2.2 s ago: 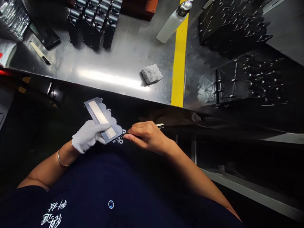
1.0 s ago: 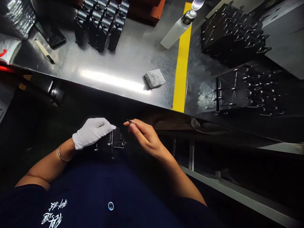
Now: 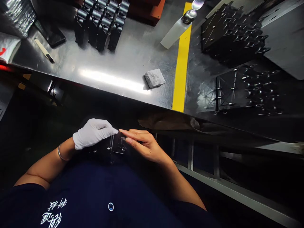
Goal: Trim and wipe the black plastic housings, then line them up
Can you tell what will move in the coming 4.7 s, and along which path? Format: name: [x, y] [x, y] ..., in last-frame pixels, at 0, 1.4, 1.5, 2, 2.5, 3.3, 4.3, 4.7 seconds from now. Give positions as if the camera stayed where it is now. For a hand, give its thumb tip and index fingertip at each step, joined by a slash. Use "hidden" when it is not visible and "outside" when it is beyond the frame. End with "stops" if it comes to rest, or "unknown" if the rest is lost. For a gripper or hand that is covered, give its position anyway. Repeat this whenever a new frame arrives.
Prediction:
black plastic housing: [110, 142] [112, 141] [112, 141] [112, 140] [111, 141] [113, 139] [108, 134] [106, 132]
slim trimming knife: hidden [123, 132] [123, 132] [129, 138] [125, 137] [129, 142] [135, 127] [133, 131]
right hand: [127, 139]/[117, 131] [126, 132]/[122, 138] [125, 132]/[123, 140] [132, 136]/[128, 143] [127, 137]/[124, 142] [120, 151]/[136, 149] [127, 125]/[124, 127] [125, 131]/[122, 137]

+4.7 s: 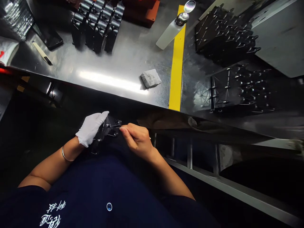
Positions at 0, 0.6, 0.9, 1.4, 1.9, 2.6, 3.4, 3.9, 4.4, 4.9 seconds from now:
black plastic housing: [105, 132] [112, 135] [112, 134] [122, 79] [123, 23] [122, 29] stops
black plastic housing: [222, 89] [222, 89] [222, 89] [222, 89] [222, 89] [168, 100] [119, 110] [115, 111] [115, 104] [110, 107]
slim trimming knife: [130, 130] [126, 137] [126, 143] hidden hidden hidden hidden [142, 98] [147, 97] [153, 96]
folded gray wiping cloth: [151, 79] [151, 79] [151, 79] [151, 79] [151, 79] [151, 79] [127, 83] [111, 89] [107, 100] [125, 81]
left hand: [109, 111]/[105, 124] [112, 116]/[107, 124] [111, 117]/[106, 124] [102, 73]/[100, 70] [104, 75]/[104, 78] [126, 87]/[123, 83] [109, 99]/[123, 106] [101, 93]/[120, 99] [100, 91]/[119, 102] [97, 91]/[117, 102]
right hand: [122, 130]/[120, 136] [126, 144]/[130, 154] [118, 151]/[130, 148] [123, 83]/[127, 74] [129, 13]/[130, 19] unknown

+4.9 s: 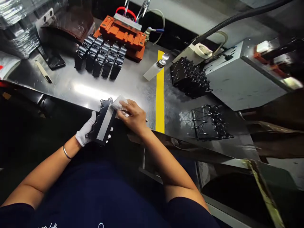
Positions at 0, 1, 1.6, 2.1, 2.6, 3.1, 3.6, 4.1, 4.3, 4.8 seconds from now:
black plastic housing: [104, 123] [103, 121] [110, 128] stops
slim trimming knife: [143, 120] [144, 112] [135, 116] [140, 120] [138, 127] [138, 127] [139, 122] [141, 122] [139, 124] [136, 133]
folded gray wiping cloth: [119, 104] [125, 101] [132, 100] stops
left hand: [93, 111]/[112, 122] [93, 109]/[110, 119] [108, 131]/[104, 118] [108, 130]/[105, 119] [108, 131]/[105, 119] [108, 130]/[105, 118] stops
right hand: [121, 107]/[121, 99] [123, 105]/[124, 99] [124, 110]/[126, 115] [123, 112]/[126, 116] [123, 123]/[126, 127] [122, 124]/[126, 128] [121, 123]/[127, 125] [122, 121]/[127, 125] [122, 122]/[126, 125] [122, 127]/[124, 132]

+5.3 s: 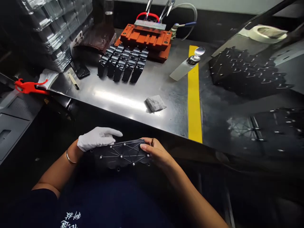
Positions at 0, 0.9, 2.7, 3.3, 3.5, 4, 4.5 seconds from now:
black plastic housing: [122, 155] [110, 135] hidden [102, 130] [83, 126] [98, 122] [110, 126]
slim trimming knife: [152, 143] [127, 144] [138, 133] [130, 139] [137, 139] [135, 146] [134, 156]
left hand: [111, 138]/[117, 130] [107, 132]/[107, 125] unknown
right hand: [141, 145]/[139, 147] [128, 145]/[124, 145] [132, 136]/[133, 131] [131, 139]/[129, 139] [136, 138]/[134, 140] [132, 145]/[130, 142] [130, 154]/[127, 152]

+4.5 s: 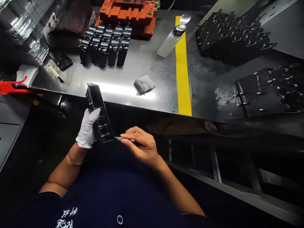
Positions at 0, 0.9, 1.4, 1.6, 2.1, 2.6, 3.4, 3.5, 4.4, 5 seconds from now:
black plastic housing: [99, 114] [106, 140] [106, 151] [111, 147] [106, 149] [108, 151] [109, 145] [109, 143] [117, 130] [119, 133]
slim trimming knife: [127, 139] [139, 122] [141, 126] [140, 121] [162, 127] [160, 128] [139, 117] [134, 117] [151, 128] [151, 132]
left hand: [100, 108]/[101, 110] [109, 139]/[116, 130] [109, 143]/[122, 148] [114, 143]/[121, 140] [110, 144]/[118, 140] [112, 148]/[118, 143] [110, 145]/[117, 132] [114, 145]/[117, 131] [116, 142]/[106, 120] [118, 146]/[111, 124]
right hand: [123, 138]/[120, 137] [137, 123]/[134, 121] [136, 126]/[135, 125] [141, 120]/[134, 124] [141, 131]/[142, 135] [141, 131]/[143, 135] [137, 119]/[131, 123] [134, 118]/[129, 121] [129, 136]/[137, 130] [130, 143]/[144, 140]

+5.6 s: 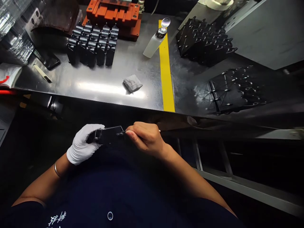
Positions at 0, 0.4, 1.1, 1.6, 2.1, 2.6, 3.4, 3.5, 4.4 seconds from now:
black plastic housing: [106, 136] [108, 141] [108, 140] [108, 142] [110, 127] [98, 125] [100, 130] stops
slim trimming knife: [140, 131] [132, 138] [127, 140] [132, 144] [151, 132] [118, 126] [120, 128] [120, 127] [123, 147]
left hand: [103, 141]/[102, 128] [101, 147]/[106, 138] [104, 141]/[107, 134] [104, 141]/[107, 132] [99, 129]/[104, 125] [97, 124]/[100, 119] [98, 130]/[102, 124] [99, 130]/[102, 126] [102, 137]/[106, 127]
right hand: [127, 131]/[128, 136] [127, 142]/[138, 147] [119, 152]/[127, 140] [126, 158]/[137, 150] [132, 119]/[129, 127] [120, 122]/[116, 123] [120, 130]/[119, 132] [120, 129]/[119, 131] [116, 156]/[125, 149]

